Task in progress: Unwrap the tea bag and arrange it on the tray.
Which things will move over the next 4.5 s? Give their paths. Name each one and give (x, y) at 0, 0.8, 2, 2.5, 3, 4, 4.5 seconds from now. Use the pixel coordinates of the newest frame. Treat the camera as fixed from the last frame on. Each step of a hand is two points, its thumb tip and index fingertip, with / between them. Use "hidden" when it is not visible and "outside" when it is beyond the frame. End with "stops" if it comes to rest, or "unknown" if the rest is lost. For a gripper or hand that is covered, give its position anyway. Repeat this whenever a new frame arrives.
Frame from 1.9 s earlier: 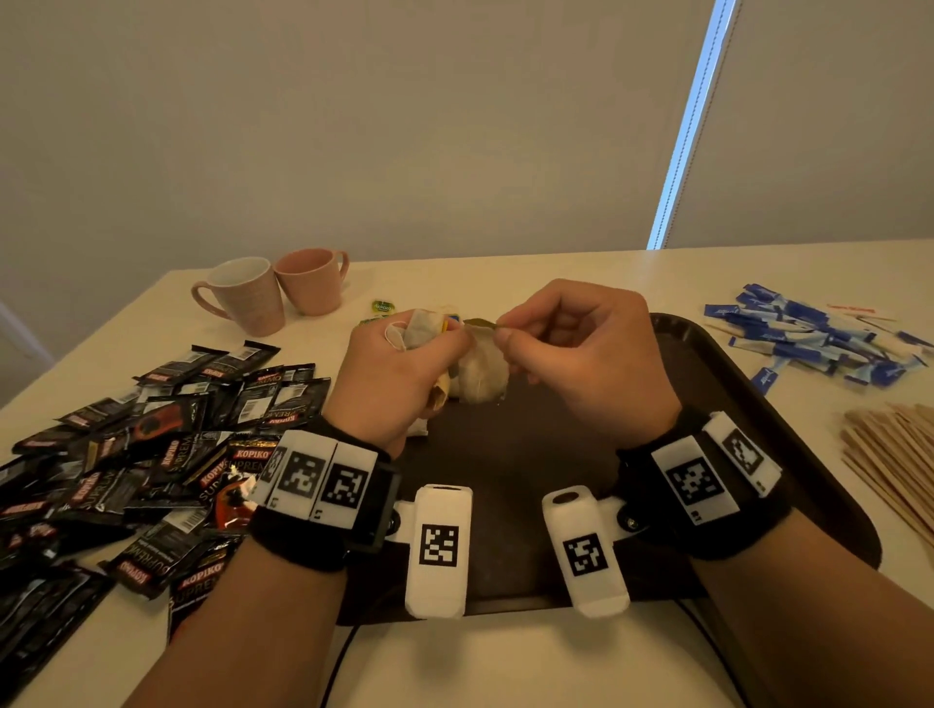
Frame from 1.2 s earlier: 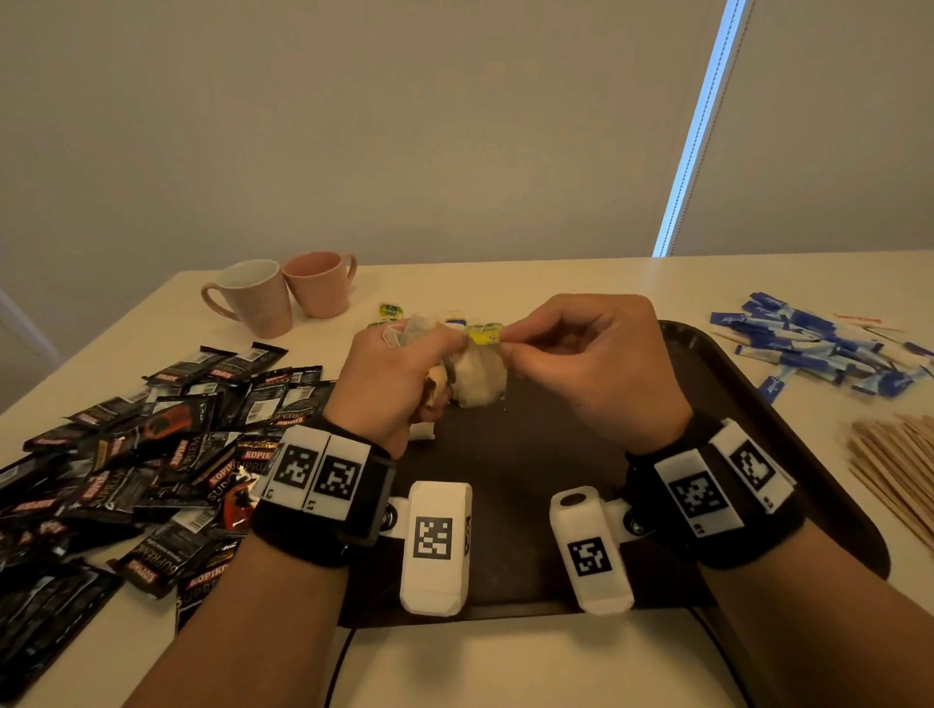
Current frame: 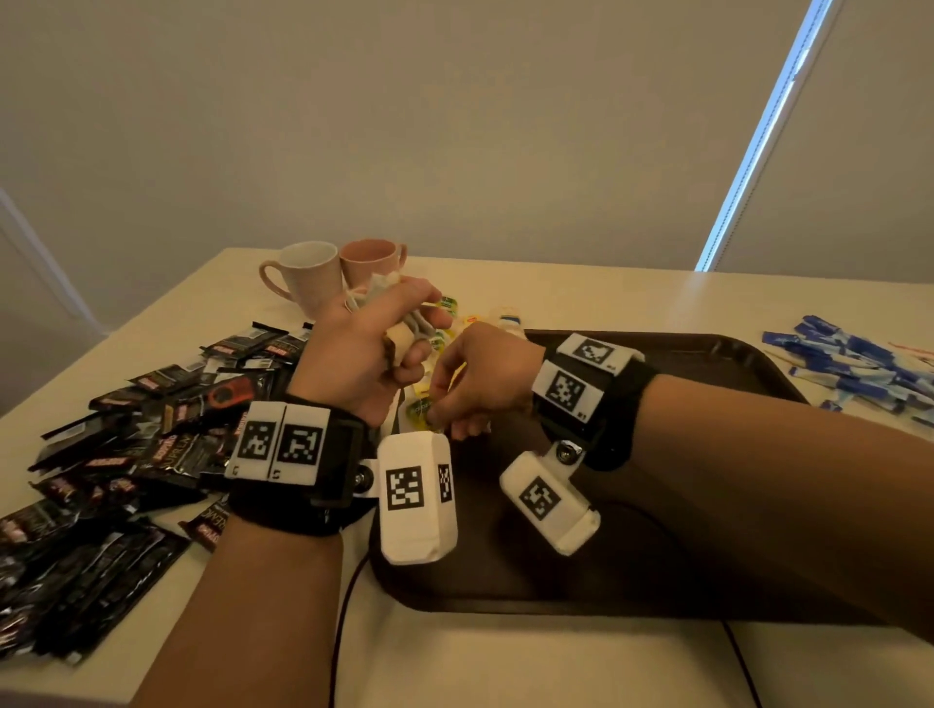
bunch of assorted tea bags: (388, 304) (448, 345) (457, 347) (470, 345) (460, 327) (463, 319) (477, 342)
tan tea bag with white and red tag: hidden hidden (562, 338) (542, 361) (529, 312) (529, 297) (548, 340)
left hand: (428, 281)/(436, 296) (459, 276)/(486, 311) (489, 315)/(485, 324) (517, 340)/(518, 339) (510, 300)/(501, 302) (506, 282)/(502, 286) (525, 321)/(520, 322)
right hand: (428, 418)/(436, 405) (485, 295)/(492, 311) (542, 323)/(536, 317) (521, 352)/(525, 321) (518, 443)/(499, 440) (527, 422)/(526, 420) (551, 242)/(545, 218)

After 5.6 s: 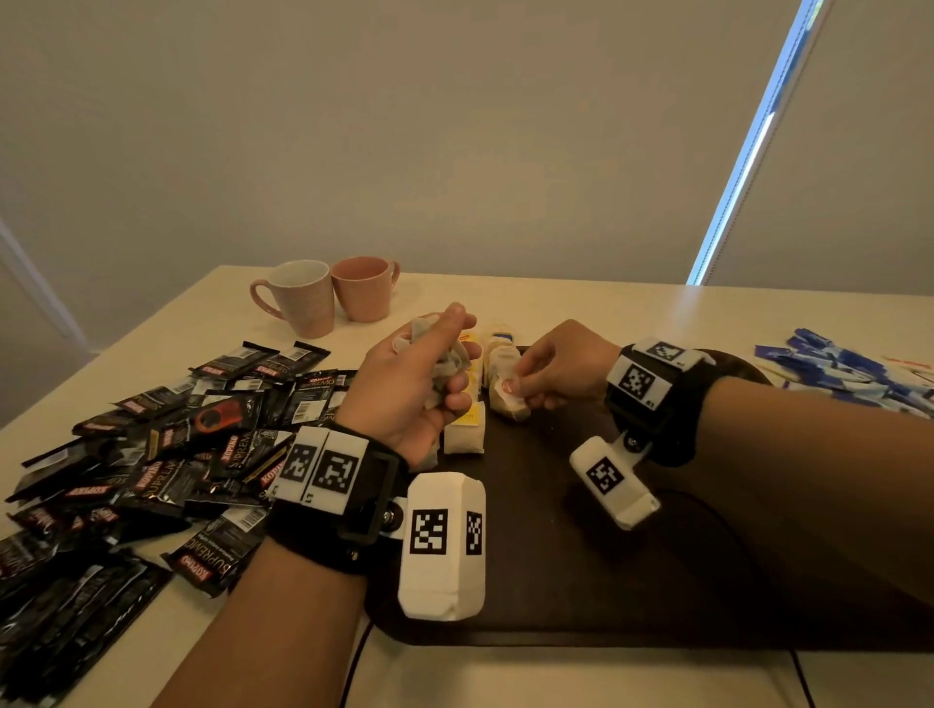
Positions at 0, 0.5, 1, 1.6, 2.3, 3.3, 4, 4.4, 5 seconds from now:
bunch of assorted tea bags: (441, 359) (443, 366) (456, 371) (461, 380) (470, 385) (415, 362) (425, 370) stops
tea bag with yellow tag: hidden hidden hidden (489, 354) (485, 342) (468, 438) stops
plain white tea bag: hidden hidden hidden hidden hidden (412, 331) (468, 316) (505, 419) (502, 414)
left hand: (462, 307)/(474, 320) (454, 302)/(479, 323) (450, 308)/(499, 339) (455, 348)/(503, 351) (460, 349)/(504, 353) (401, 314)/(445, 325) (433, 343)/(449, 327) (436, 332)/(451, 327) (441, 322)/(459, 325)
right hand: (508, 388)/(515, 383) (515, 387)/(521, 382) (485, 311)/(477, 318) (497, 347)/(487, 334) (478, 330)/(480, 329) (460, 384)/(460, 381) (495, 291)/(489, 292) (499, 394)/(503, 396) (502, 336)/(517, 337)

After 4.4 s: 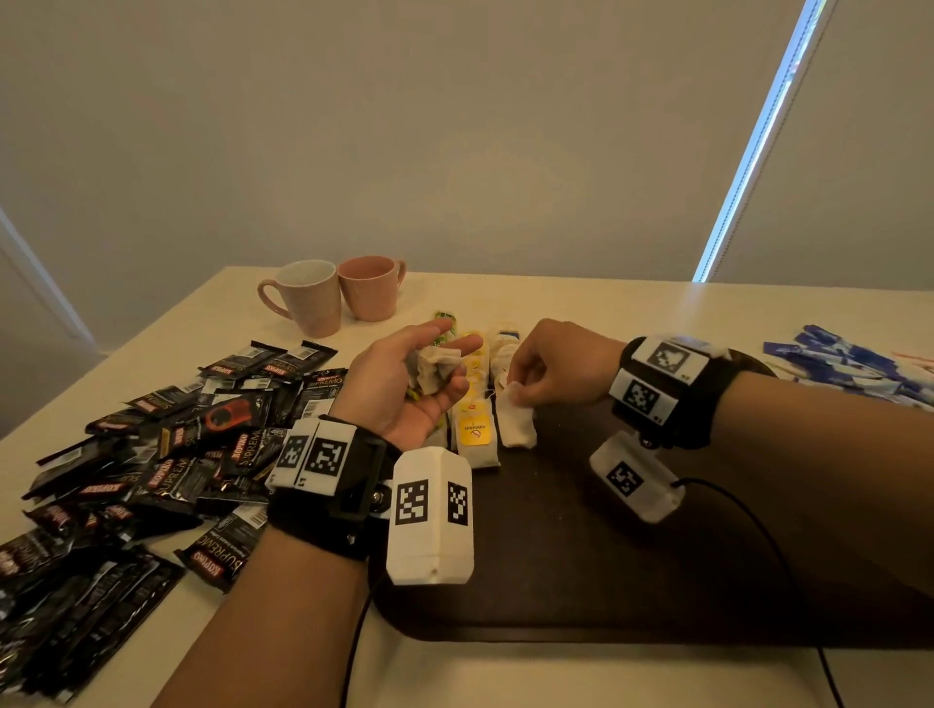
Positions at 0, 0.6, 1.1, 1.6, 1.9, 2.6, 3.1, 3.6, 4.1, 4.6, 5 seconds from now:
tea bag with yellow tag: hidden hidden (467, 334) (462, 332) (475, 307) (474, 447) stops
tea bag with green tag: hidden hidden hidden hidden hidden (414, 356) (424, 357) (534, 303) (580, 344) (598, 305) (582, 284)
left hand: (443, 330)/(458, 325) (448, 319)/(466, 323) (452, 331)/(490, 328) (475, 330)/(489, 333) (453, 319)/(467, 326) (408, 295)/(458, 320) (401, 296)/(474, 314) (504, 326)/(528, 335) (554, 322)/(557, 328) (560, 279)/(566, 285) (551, 259)/(555, 266)
right hand: (505, 392)/(510, 393) (509, 334)/(524, 335) (481, 310)/(481, 307) (467, 321)/(477, 329) (493, 306)/(488, 306) (468, 426)/(468, 415) (418, 360)/(426, 356) (548, 272)/(541, 278) (566, 335)/(561, 329) (572, 444)/(559, 461) (578, 452)/(548, 446)

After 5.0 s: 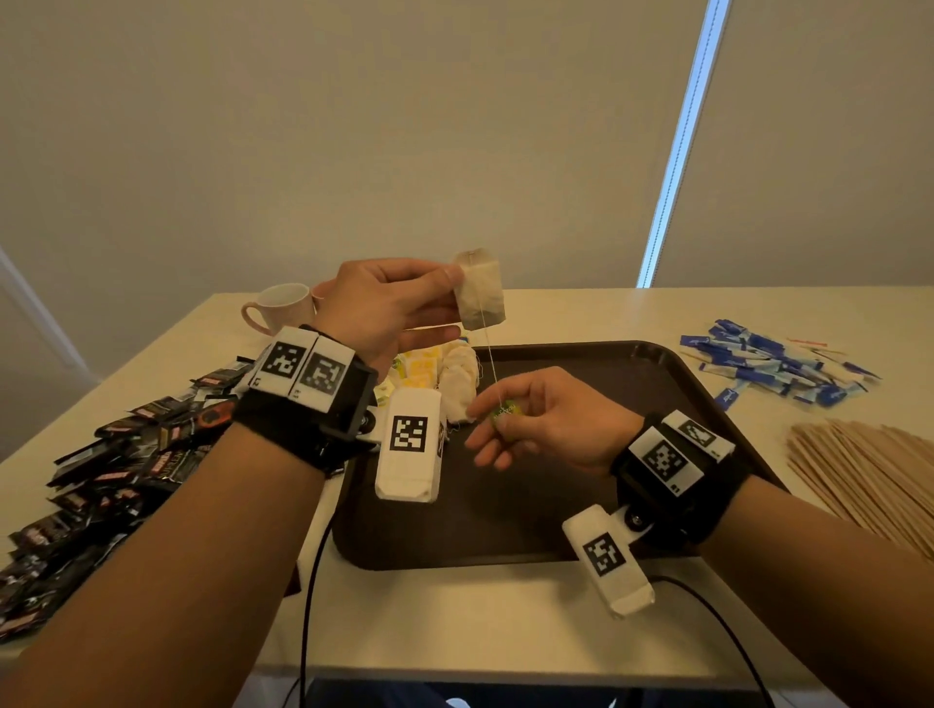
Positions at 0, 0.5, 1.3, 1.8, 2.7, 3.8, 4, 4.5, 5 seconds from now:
tea bag with green tag: (479, 289) (465, 376) (440, 394) (345, 432) (323, 416) (365, 426) stops
small stack of white tea bags with blue tag: hidden hidden hidden hidden hidden (460, 342) (483, 339) (412, 368) (374, 422)
left hand: (455, 272)/(460, 277) (457, 360)/(462, 362) (439, 369)/(444, 373) (358, 333)/(366, 332) (357, 334)/(366, 333) (403, 359)/(410, 361) (411, 364)/(417, 364) (428, 351)/(422, 330) (376, 403)/(379, 394)
right hand: (496, 421)/(474, 419) (491, 346)/(480, 347) (466, 379)/(459, 367) (380, 424)/(386, 420) (371, 441)/(361, 444) (457, 351)/(468, 347) (482, 327)/(489, 322) (412, 351)/(414, 342) (455, 389)/(464, 373)

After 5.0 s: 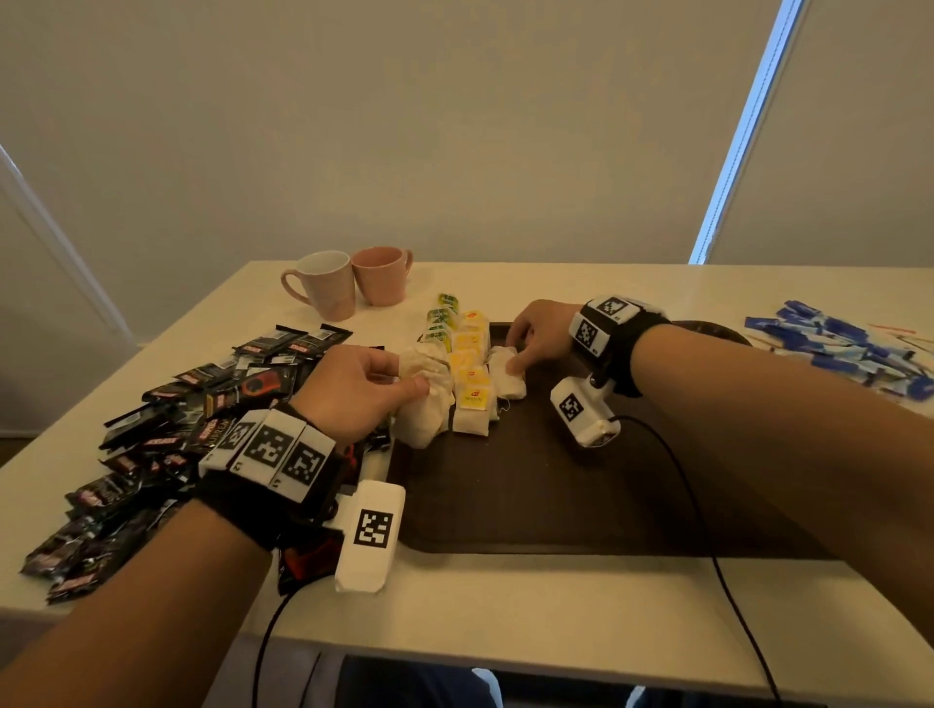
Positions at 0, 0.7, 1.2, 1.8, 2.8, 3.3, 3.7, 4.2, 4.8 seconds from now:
tan tea bag with white and red tag: (504, 362) (492, 395) (471, 420) (476, 425) (475, 445) (475, 453) stops
plain white tea bag: (508, 378) (498, 429) (472, 451) (474, 460) (477, 484) (478, 492) stops
small stack of white tea bags with blue tag: (423, 397) (432, 441) (428, 451) (432, 454) (427, 470) (429, 475) (430, 473) (431, 481) (431, 481)
left hand: (426, 378)/(429, 368) (439, 422)/(434, 419) (434, 445)/(411, 400) (420, 463)/(423, 401) (430, 467)/(420, 430) (430, 456)/(423, 435) (430, 436)/(418, 414) (429, 393)/(426, 382) (427, 381)/(427, 359)
right hand: (503, 366)/(510, 349) (504, 410)/(503, 395) (481, 445)/(503, 443) (484, 442)/(496, 438) (482, 469)/(500, 463) (480, 444)/(499, 448) (491, 397)/(493, 400) (489, 374)/(484, 368) (489, 344)/(484, 337)

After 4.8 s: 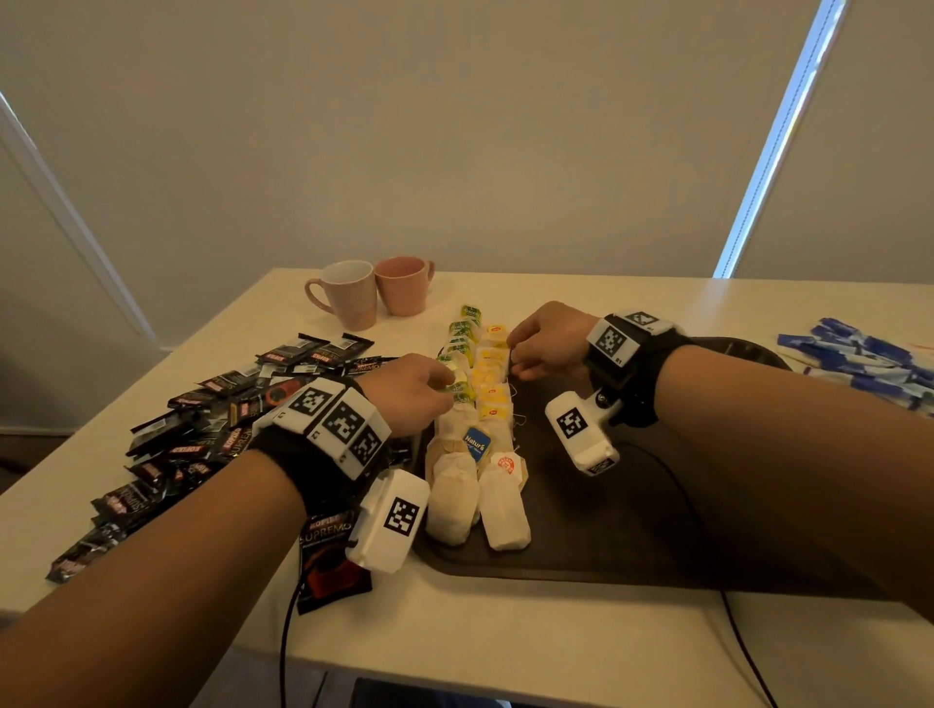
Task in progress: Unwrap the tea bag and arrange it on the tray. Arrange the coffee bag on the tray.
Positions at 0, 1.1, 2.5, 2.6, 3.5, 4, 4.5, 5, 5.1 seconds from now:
black and red coffee sachet: (333, 563) (333, 563) (340, 535) (345, 516) (379, 476) (365, 488) hidden hidden hidden
bunch of black coffee stick packets: (63, 624) (63, 624) (63, 624) (63, 624) (63, 624) (84, 628) (122, 552) (55, 542) (33, 541)
left hand: (451, 395)/(451, 372) (447, 388)/(446, 371) (351, 532)/(385, 406) (357, 508)/(387, 396) (371, 510)/(388, 429) (141, 625)/(192, 417) (243, 532)/(255, 433) (203, 483)/(219, 457) (198, 480)/(205, 442)
right hand: (513, 358)/(507, 351) (459, 314)/(461, 322) (400, 442)/(387, 449) (403, 442)/(390, 449) (395, 419)/(391, 430) (359, 447)/(357, 458) (246, 528)/(241, 443) (202, 494)/(218, 455) (213, 473)/(223, 442)

